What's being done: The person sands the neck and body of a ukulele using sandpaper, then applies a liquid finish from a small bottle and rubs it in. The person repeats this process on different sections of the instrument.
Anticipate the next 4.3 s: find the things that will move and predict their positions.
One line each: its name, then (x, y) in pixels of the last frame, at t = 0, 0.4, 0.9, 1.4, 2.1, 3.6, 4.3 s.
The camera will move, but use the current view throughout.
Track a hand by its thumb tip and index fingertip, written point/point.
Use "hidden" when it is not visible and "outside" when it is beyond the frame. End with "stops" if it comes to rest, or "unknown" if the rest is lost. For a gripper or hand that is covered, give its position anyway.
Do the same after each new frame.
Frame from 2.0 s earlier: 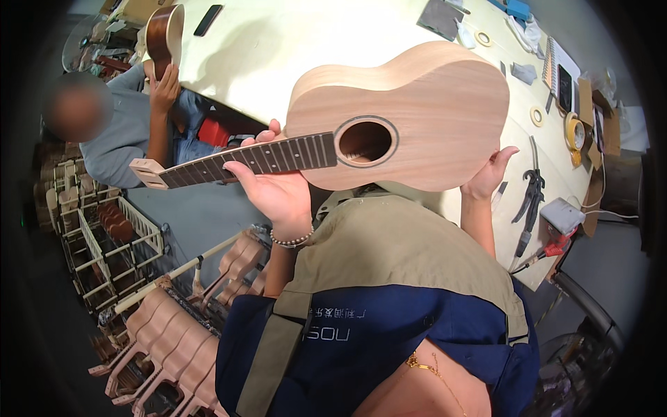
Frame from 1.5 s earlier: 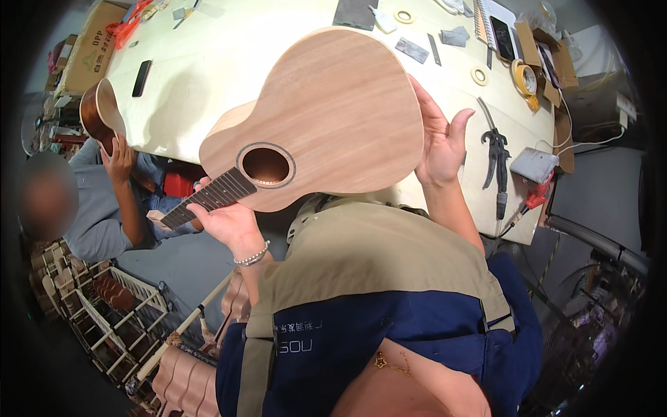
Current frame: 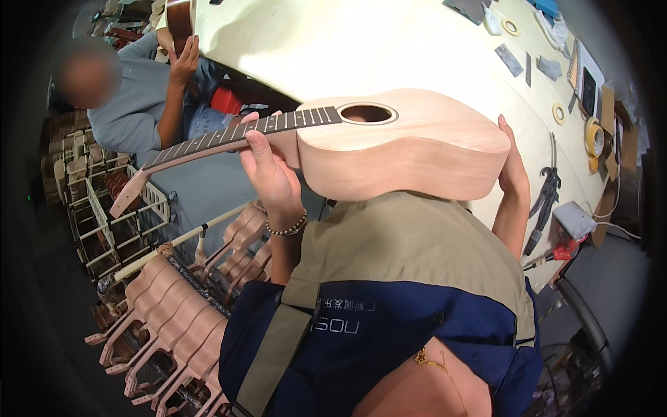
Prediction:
unfinished pale wooden ukulele: (370, 141) (366, 135) (391, 125) (380, 154) (392, 137) (379, 105) (378, 105)
small metal scraper blade: (521, 189) (521, 189) (521, 189) (521, 189) (521, 189) (405, 105) (384, 130)
left hand: (241, 137)/(255, 115) (256, 132)/(249, 108) (297, 176)/(249, 105) (287, 169)/(240, 119) (293, 147)/(254, 119) (357, 153)/(335, 131) (357, 151)/(335, 131)
right hand: (503, 115)/(480, 123) (498, 122)/(477, 126) (495, 141)/(487, 113) (498, 123)/(473, 129) (503, 131)/(480, 126) (409, 111)/(417, 113) (399, 139)/(404, 140)

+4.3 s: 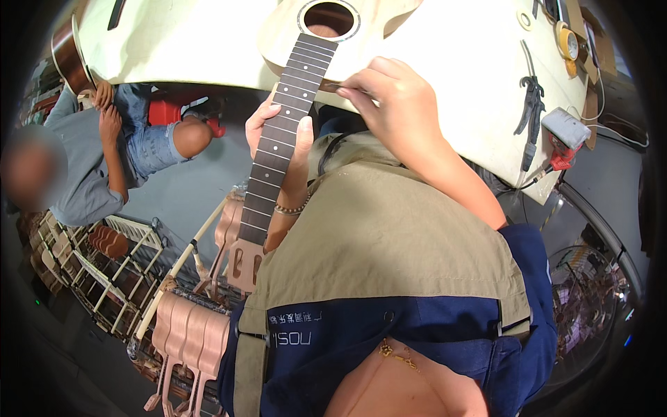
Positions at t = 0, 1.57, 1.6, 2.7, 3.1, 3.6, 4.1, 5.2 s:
unfinished pale wooden ukulele: (313, 57) (476, 87) (489, 86) hidden hidden hidden hidden hidden
flat gray sandpaper pad: outside outside outside outside (541, 18) (554, 12) (569, 57) (549, 32)
small metal scraper blade: (330, 85) (468, 100) stops
left hand: (308, 119)/(273, 106) (446, 85)/outside (466, 72)/outside unknown
right hand: (351, 90)/(358, 88) (414, 86)/(413, 59) (413, 86)/(412, 60) outside (457, 5)/outside outside (498, 30)/(491, 27) (455, 14)/(462, 7)

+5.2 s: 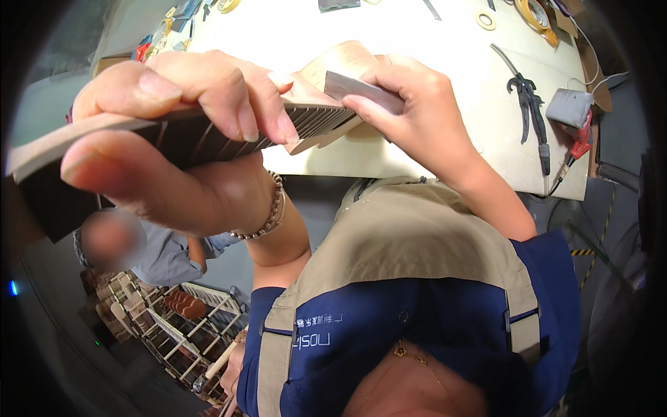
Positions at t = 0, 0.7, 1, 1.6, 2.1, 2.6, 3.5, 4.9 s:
unfinished pale wooden ukulele: (308, 109) (292, 135) (284, 134) (287, 147) (309, 170) (315, 187) (323, 173) (310, 172)
flat gray sandpaper pad: (362, 93) (343, 112) (461, 59) (476, 83) stops
left hand: (75, 232)/(158, 80) (104, 299)/(156, 191) (161, 336)/(166, 265) (236, 205)/(229, 199) (253, 232)/(256, 216) (270, 238)/(274, 220) (296, 210)/(300, 195) (230, 207)/(229, 207)
right hand: (355, 98)/(361, 86) (346, 112)/(348, 94) (456, 55)/(467, 56) (389, 62)/(378, 49) (388, 86)/(375, 86) (368, 120)/(354, 103) (347, 174)/(327, 130) (386, 140)/(372, 105)

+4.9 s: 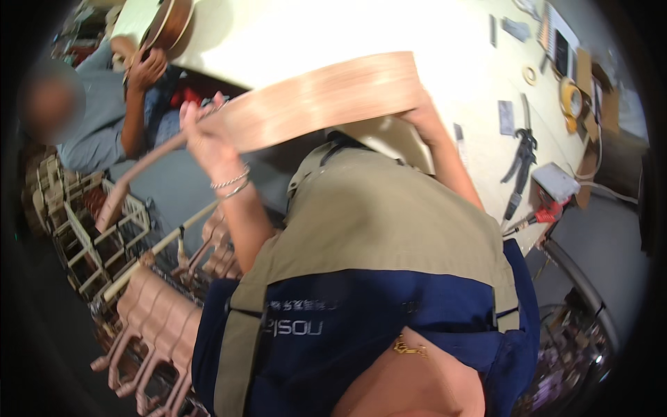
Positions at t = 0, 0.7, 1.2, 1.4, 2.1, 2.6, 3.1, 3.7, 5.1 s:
unfinished pale wooden ukulele: (297, 104) (300, 107) (295, 110) (294, 117) (299, 116) (299, 107) (312, 97) (337, 58) (343, 83)
flat gray sandpaper pad: (507, 117) (493, 97) (442, 65) (438, 61) (426, 60) (429, 94) (496, 63) (496, 63) (482, 47)
left hand: (191, 107)/(189, 107) (247, 113)/(255, 112) (255, 108)/(260, 110) (253, 109)/(259, 111) (249, 109)/(257, 111) (247, 110)/(257, 113) (214, 105)/(217, 109) (271, 28)/(228, 18) (234, 84)/(185, 82)
right hand: (388, 112)/(391, 74) (478, 101)/(488, 90) (423, 100)/(398, 74) (413, 99)/(396, 69) (414, 83)/(392, 62) (431, 104)/(420, 86) (445, 73)/(405, 63) (425, 98)/(440, 43) (493, 45)/(490, 46)

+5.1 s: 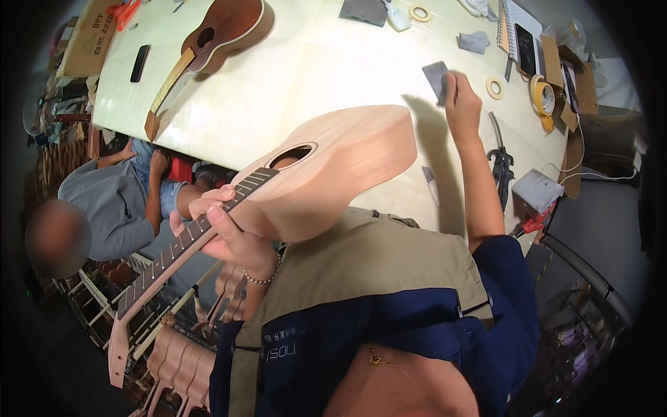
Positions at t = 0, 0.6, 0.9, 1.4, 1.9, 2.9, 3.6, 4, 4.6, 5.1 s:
unfinished pale wooden ukulele: (297, 182) (304, 205) (304, 208) (310, 203) (308, 164) (405, 107) (281, 151) (279, 160) (281, 161) (270, 159)
flat gray sandpaper pad: (437, 81) (409, 143) (340, 183) (433, 136) (449, 116) stops
left hand: (207, 211)/(170, 210) (243, 244)/(190, 251) (252, 251)/(191, 260) (251, 237)/(189, 245) (270, 144)/(183, 134) (447, 39)/(442, 20) (185, 174)/(193, 148) (182, 191)/(196, 171) (187, 192)/(201, 182) (182, 198)/(186, 177)
right hand: (448, 76)/(445, 76) (409, 165)/(412, 137) (349, 211)/(345, 178) (442, 148)/(434, 130) (384, 175)/(397, 114) (456, 133)/(449, 78) (420, 126)/(387, 115) (422, 130)/(387, 113) (440, 138)/(379, 103) (443, 122)/(389, 104)

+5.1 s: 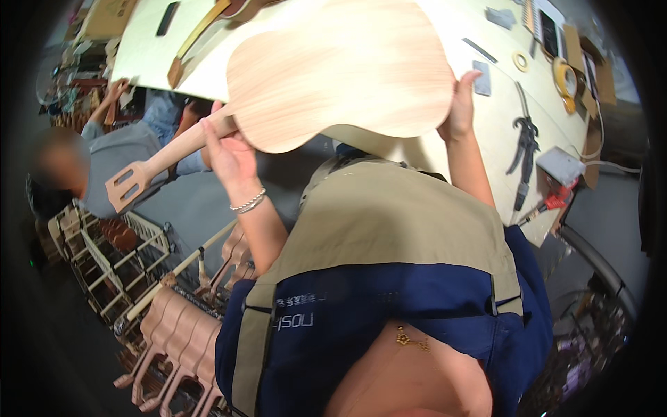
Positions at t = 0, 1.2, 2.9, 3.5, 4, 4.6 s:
unfinished pale wooden ukulele: (307, 83) (315, 117) (435, 120) (427, 113) (433, 122) (434, 119)
flat gray sandpaper pad: (482, 78) (482, 78) (420, 75) (418, 76) (407, 69) (414, 67)
left hand: (204, 121)/(211, 103) (249, 103)/(185, 97) (445, 98)/(406, 70) (437, 88)/(414, 68) (442, 105)/(420, 71) (443, 96)/(410, 67)
right hand: (480, 70)/(426, 54) (446, 90)/(443, 70) (426, 84)/(408, 73) (423, 84)/(404, 74) (417, 80)/(400, 73) (406, 65)/(410, 60)

